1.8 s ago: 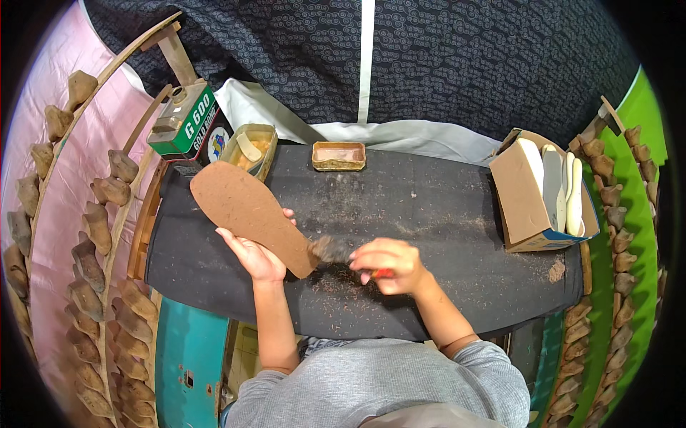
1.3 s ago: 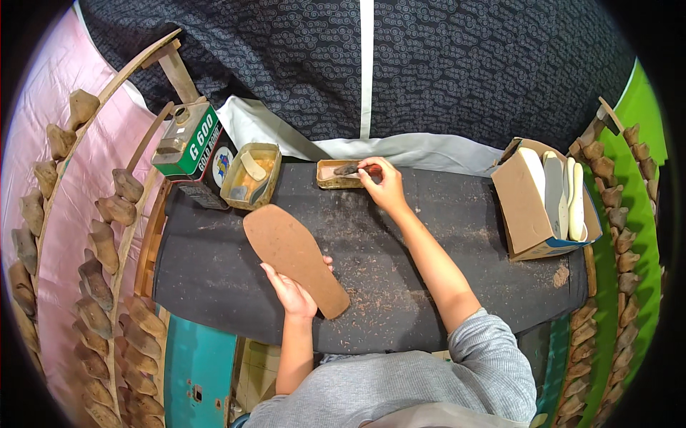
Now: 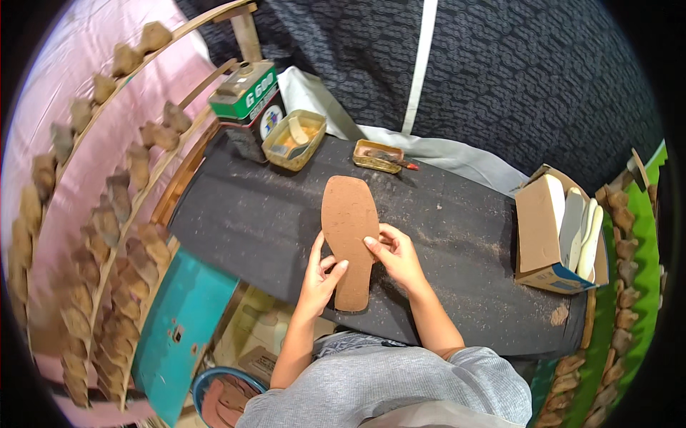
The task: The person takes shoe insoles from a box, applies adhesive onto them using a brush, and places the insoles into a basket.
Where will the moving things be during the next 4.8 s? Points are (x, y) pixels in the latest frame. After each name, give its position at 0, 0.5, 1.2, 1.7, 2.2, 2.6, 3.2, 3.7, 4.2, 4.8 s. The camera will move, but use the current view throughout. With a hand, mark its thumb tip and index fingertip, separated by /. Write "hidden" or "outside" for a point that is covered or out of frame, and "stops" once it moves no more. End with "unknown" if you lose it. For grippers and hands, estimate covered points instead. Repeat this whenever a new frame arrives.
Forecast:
brown insole: (350, 242) (365, 325) (289, 424) outside (242, 418) (238, 398) (233, 412) stops
left hand: (336, 258)/(321, 230) (371, 355)/(335, 331) outside outside outside (246, 427)/(226, 417) outside outside outside (466, 377)/(465, 376)
right hand: (365, 239)/(363, 231) (384, 328)/(379, 312) (291, 427)/(280, 417) outside (243, 406)/(237, 391) (243, 391)/(242, 376) (247, 398)/(247, 393) outside outside (513, 378)/(515, 377)

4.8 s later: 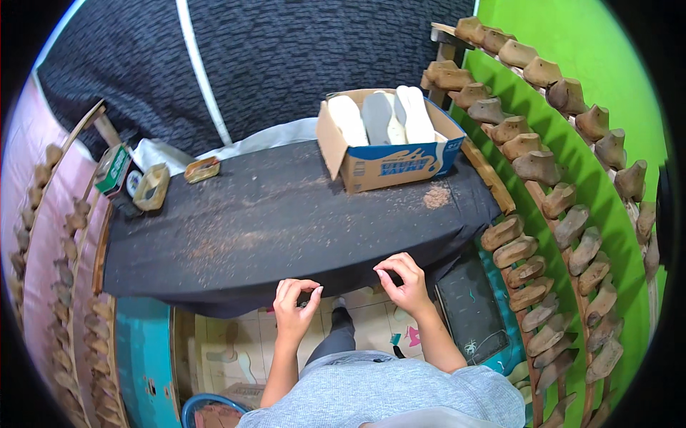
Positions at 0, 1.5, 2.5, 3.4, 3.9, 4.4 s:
brown insole with cream underside: (419, 116) (417, 114) (237, 192) (189, 212) stops
left hand: (319, 288)/(314, 287) (392, 157)/(392, 154) (240, 225)/(235, 225) (205, 226)/(204, 223) (202, 231)/(202, 229) (207, 231)/(205, 230)
right hand: (382, 270)/(382, 267) (415, 132)/(427, 121) (255, 220)/(245, 215) (231, 185)/(238, 168) (211, 164)/(214, 163) (212, 154)/(216, 155)

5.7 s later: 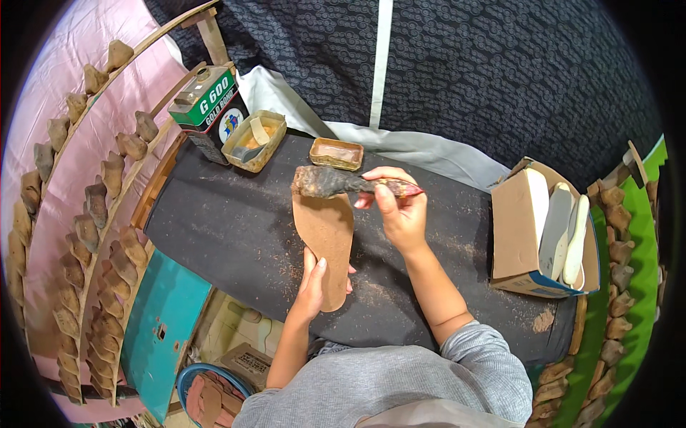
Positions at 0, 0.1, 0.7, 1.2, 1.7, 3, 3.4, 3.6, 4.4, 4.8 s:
red-handled glue brush: (356, 184) (368, 184) (402, 194) (401, 196) (377, 217) (384, 234) (382, 241) (390, 252) (384, 278) (364, 280)
brown insole with cream underside: (326, 239) (327, 241) (338, 246) (332, 247) (325, 247) (309, 238) (312, 239) (311, 238) (308, 241) (312, 244)
left hand: (322, 257)/(327, 241) (323, 259)/(328, 242) (331, 267)/(338, 248) (325, 267)/(330, 248) (321, 267)/(324, 247) (307, 261)/(311, 239) stops
right hand: (380, 185)/(371, 174) (384, 186)/(377, 176) (416, 191)/(408, 180) (417, 198)/(409, 183) (396, 211)/(389, 198) (383, 233)/(387, 220) (385, 239)/(384, 225) (386, 244)/(384, 232) (371, 267)/(375, 254) (351, 289)/(358, 253)

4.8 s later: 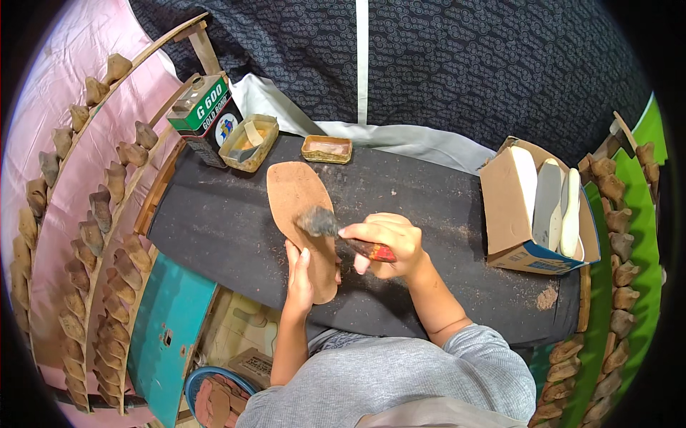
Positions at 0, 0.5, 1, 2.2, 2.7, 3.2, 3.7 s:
red-handled glue brush: (346, 235) (347, 241) (347, 228) (342, 234) (346, 241) (348, 242) (341, 261)
brown insole with cream underside: (307, 229) (311, 230) (318, 228) (321, 226) (322, 227) (307, 220) (290, 217)
left hand: (306, 247)/(308, 229) (310, 249)/(311, 231) (316, 247)/(320, 231) (317, 244)/(321, 229) (318, 245)/(320, 231) (302, 239)/(304, 222) (278, 232)/(296, 216)
right hand: (343, 261)/(346, 225) (345, 259)/(344, 231) (345, 249)/(343, 223) (346, 254)/(339, 227) (352, 261)/(345, 236) (351, 262)/(344, 238) (345, 278)/(337, 256)

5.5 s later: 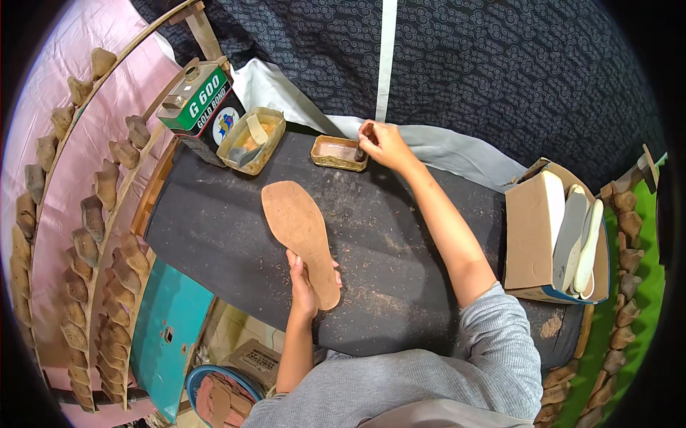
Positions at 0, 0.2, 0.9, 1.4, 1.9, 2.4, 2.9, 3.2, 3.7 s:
red-handled glue brush: (363, 144) (365, 141) (365, 251) (379, 265) (390, 255) (405, 274) (384, 285) (368, 292) (369, 293)
brown insole with cream underside: (304, 242) (302, 242) (313, 236) (320, 240) (319, 239) (312, 240) (308, 243) (300, 242) (301, 240)
left hand: (295, 254)/(315, 246) (291, 255)/(312, 247) (276, 260)/(318, 231) (281, 265)/(325, 235) (279, 264)/(322, 232) (279, 265)/(319, 236) (277, 269)/(315, 234) (260, 265)/(303, 226) (257, 265)/(292, 228)
right hand: (360, 136)/(364, 135) (362, 133)/(365, 132) (380, 264)/(373, 252) (402, 278)/(391, 262) (408, 270)/(402, 253) (411, 286)/(409, 256) (385, 305)/(386, 281) (368, 305)/(366, 297) (369, 309)/(366, 298)

